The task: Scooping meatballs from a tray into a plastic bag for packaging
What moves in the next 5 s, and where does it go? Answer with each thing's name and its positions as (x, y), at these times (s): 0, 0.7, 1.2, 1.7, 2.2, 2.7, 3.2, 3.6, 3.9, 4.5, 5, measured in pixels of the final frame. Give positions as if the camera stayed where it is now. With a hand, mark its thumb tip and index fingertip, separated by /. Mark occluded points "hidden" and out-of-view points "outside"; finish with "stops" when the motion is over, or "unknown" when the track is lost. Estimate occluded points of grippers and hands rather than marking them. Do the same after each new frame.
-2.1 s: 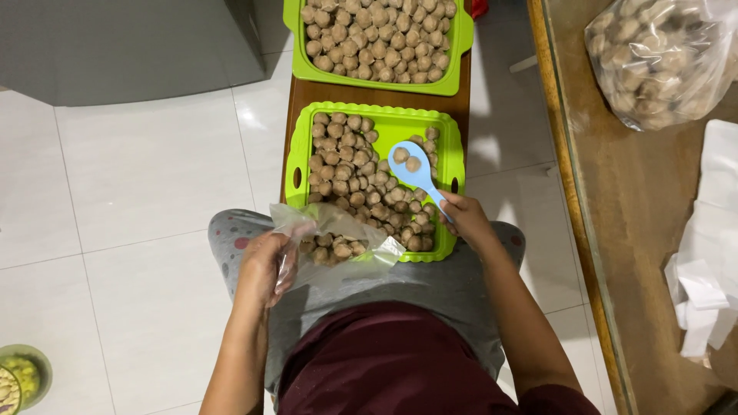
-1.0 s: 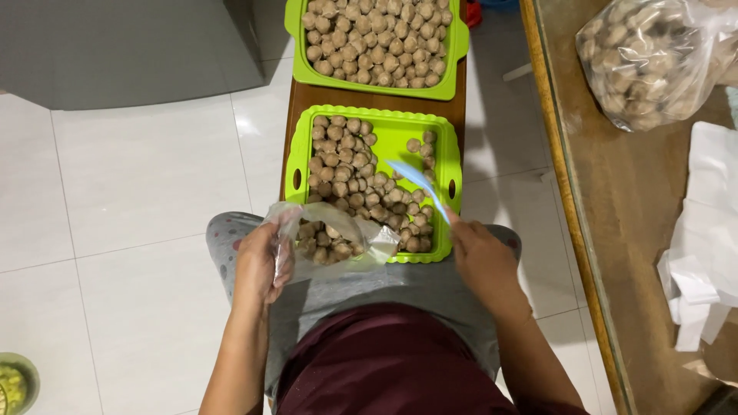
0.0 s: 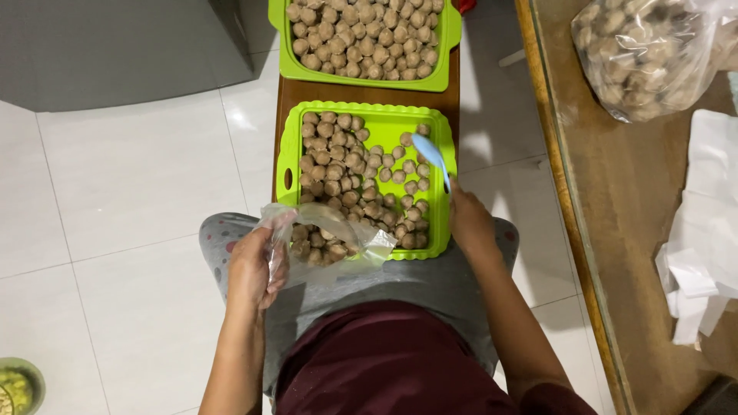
light blue plastic spoon: (434, 157) (404, 166) (403, 180) (406, 179) (339, 244) (387, 177) (396, 169) (400, 172) (406, 175) (354, 199) (336, 240)
three brown meatballs: hidden hidden (388, 165) (388, 158) (310, 240) hidden hidden hidden hidden hidden hidden
pair of brown meatballs: hidden hidden hidden hidden hidden hidden (378, 172) (387, 152) (386, 156) hidden hidden
left hand: (270, 222)/(277, 240) (272, 222)/(279, 236) (273, 226)/(277, 240) (270, 227)/(280, 238) (269, 217)/(277, 232) (261, 219)/(275, 225) (265, 219)/(280, 227) (268, 222)/(280, 232) (268, 221)/(280, 230) (259, 216)/(279, 216) (262, 223)/(278, 223)
right hand: (454, 201)/(451, 178) (418, 200)/(417, 187) (419, 204)/(417, 194) (430, 212)/(427, 196) (379, 277)/(361, 256) (425, 225)/(416, 208) (416, 203)/(413, 190) (418, 198)/(418, 188) (429, 204)/(426, 191) (399, 255)/(386, 225) (397, 271)/(371, 259)

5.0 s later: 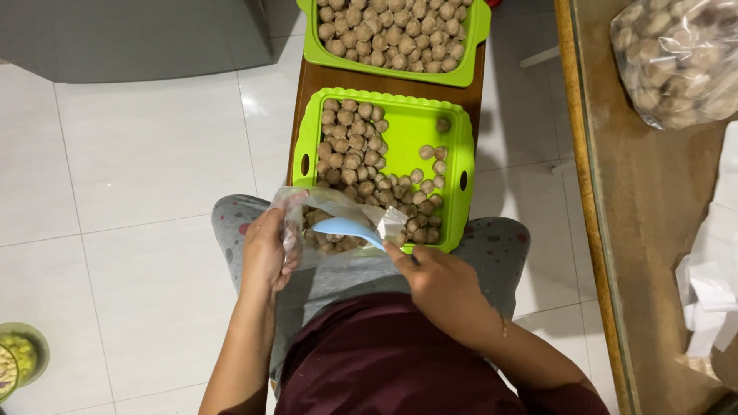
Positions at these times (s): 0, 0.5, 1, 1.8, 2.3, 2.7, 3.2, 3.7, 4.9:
light blue plastic spoon: (354, 229) (346, 214) (338, 228) (378, 124) (396, 114) (421, 137) (405, 148) (435, 130) (409, 192)
three brown meatballs: hidden hidden hidden hidden hidden hidden hidden (412, 131) (379, 173)
left hand: (282, 207)/(298, 209) (283, 211)/(300, 212) (288, 206)/(304, 207) (290, 211)/(297, 226) (292, 208)/(299, 224) (299, 205)/(304, 221) (298, 204)/(304, 221) (301, 207)/(307, 221) (304, 204)/(318, 205)
right hand: (414, 265)/(389, 251) (391, 255)/(371, 236) (395, 263)/(370, 245) (410, 138)/(409, 131) (436, 145)/(426, 128) (442, 145)/(450, 136) (442, 176)/(425, 156) (458, 171)/(452, 150) (454, 227)/(439, 207)

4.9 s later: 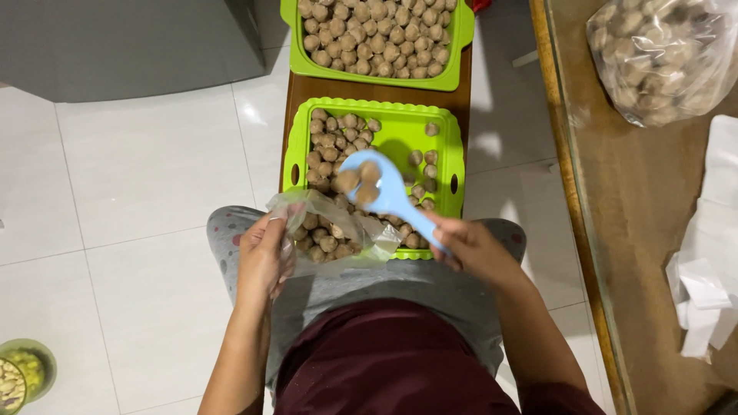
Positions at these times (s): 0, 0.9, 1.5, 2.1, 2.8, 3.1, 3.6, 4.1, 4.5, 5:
light blue plastic spoon: (392, 198) (438, 149) (415, 181) (419, 187) (390, 201) (379, 224) (376, 235) (381, 239) (380, 243) (377, 250)
open clear plastic bag of meatballs: (329, 234) (326, 232) (330, 234) (330, 233) (328, 233) (331, 239) (318, 246) (313, 245) (310, 242) (310, 235)
brown meatball: hidden hidden hidden (394, 174) (350, 181) (336, 208) (336, 221) (332, 229) hidden hidden
brown meatball: hidden hidden (402, 169) (406, 171) (370, 178) (357, 204) (356, 217) (357, 225) (357, 229) (347, 243)
left hand: (285, 215)/(299, 215) (272, 208)/(291, 199) (276, 209)/(295, 201) (276, 209)/(294, 199) (279, 207)/(297, 199) (286, 216)/(295, 196) (326, 240)/(324, 207) (331, 238)/(336, 217) (318, 254)/(331, 246) (346, 253)/(347, 240)
right hand: (437, 232)/(423, 212) (464, 196)/(456, 171) (430, 207)/(428, 197) (442, 212)/(440, 202) (435, 232)/(419, 213) (430, 252)/(412, 232) (426, 259)/(406, 238) (434, 261)/(414, 244) (433, 263)/(414, 247) (426, 267)/(405, 250)

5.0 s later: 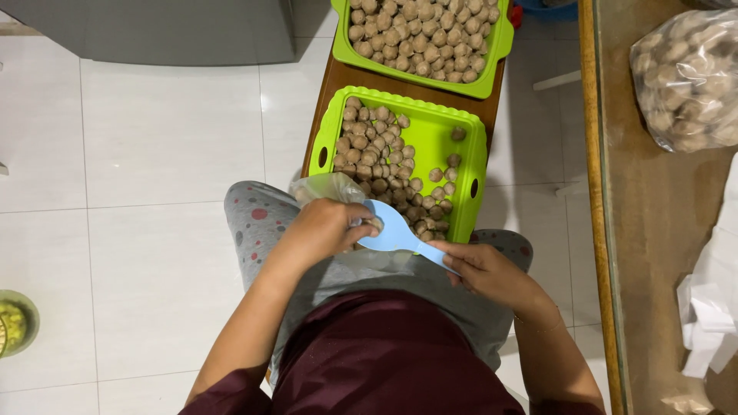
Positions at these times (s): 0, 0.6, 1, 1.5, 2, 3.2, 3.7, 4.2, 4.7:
light blue plastic spoon: (401, 236) (401, 236) (401, 235) (402, 234) (401, 232) (394, 181) (368, 204) (456, 166) (430, 159)
left hand: (373, 233)/(374, 221) (366, 216)/(367, 212) (372, 225)/(378, 218) (368, 222)/(374, 225) (368, 219)/(370, 221) (328, 188)/(325, 188) (273, 179)/(288, 205) (268, 185)/(287, 189) (298, 187)/(300, 178)
right hand: (448, 257)/(428, 240) (450, 257)/(430, 240) (448, 254)/(429, 238) (448, 255)/(429, 238) (447, 254)/(430, 236) (386, 255)/(411, 222) (386, 253)/(394, 226) (467, 210)/(465, 194) (444, 191)/(441, 181)

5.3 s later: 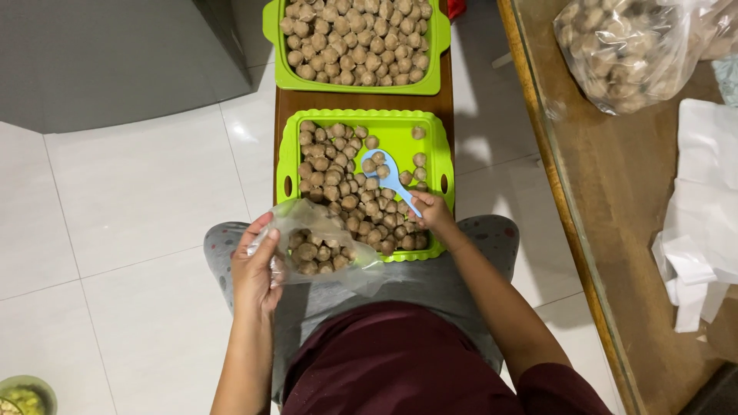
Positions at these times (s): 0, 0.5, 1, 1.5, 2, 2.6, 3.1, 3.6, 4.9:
light blue plastic spoon: (390, 179) (392, 188) (335, 244) (402, 165) (392, 151) (387, 178) (360, 213) (355, 185) (391, 143)
three brown meatballs: (376, 165) (373, 173) (312, 237) hidden hidden hidden hidden hidden hidden
pair of brown meatballs: hidden hidden (372, 162) (374, 161) (374, 160) (369, 164) (328, 205) hidden hidden
left hand: (275, 231)/(268, 219) (278, 225)/(292, 231) (271, 212)/(291, 217) (261, 217)/(281, 220) (261, 219)/(282, 220) (265, 216)/(284, 218) (266, 209)/(286, 209) (263, 214)/(283, 215) (271, 230)/(286, 236)
right hand: (412, 198)/(409, 191) (427, 213)/(421, 203) (370, 280)/(360, 261) (437, 211)/(427, 189) (425, 186)/(412, 168) (412, 202)/(410, 192) (406, 257)/(396, 231) (351, 270)/(372, 230) (414, 190)/(411, 162)

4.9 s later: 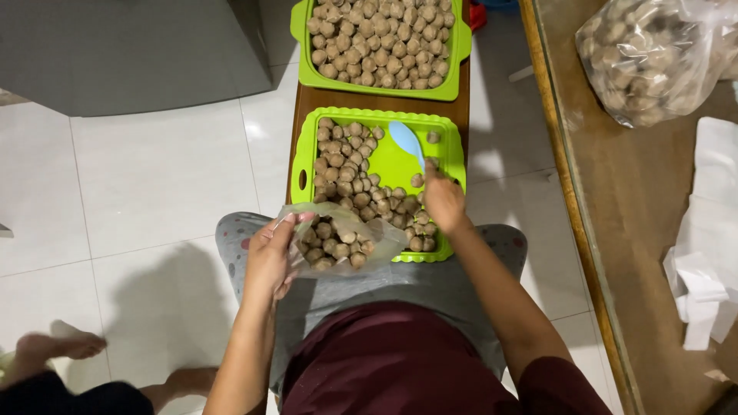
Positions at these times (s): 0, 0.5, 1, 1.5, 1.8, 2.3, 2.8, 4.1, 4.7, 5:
light blue plastic spoon: (411, 143) (392, 161) (392, 170) (395, 170) (405, 178) (377, 216) (415, 142) (403, 176) (408, 183) (366, 206)
three brown meatballs: hidden (374, 154) (374, 164) (379, 158) (387, 162) (346, 207) hidden hidden hidden hidden
pair of brown meatballs: hidden hidden hidden hidden hidden (386, 144) (386, 144) (384, 164) (383, 166) (335, 217)
left hand: (291, 215)/(304, 223) (293, 213)/(306, 222) (294, 214)/(310, 218) (293, 214)/(309, 221) (297, 215)/(309, 221) (289, 210)/(305, 214) (285, 210)/(304, 212) stops
right hand: (430, 191)/(428, 164) (408, 188)/(405, 177) (408, 193)/(406, 184) (412, 193)/(410, 184) (429, 208)/(427, 195) (426, 255)/(407, 232) (445, 201)/(438, 173) (425, 201)/(422, 190) (448, 217)/(438, 200) (420, 248)/(402, 219)

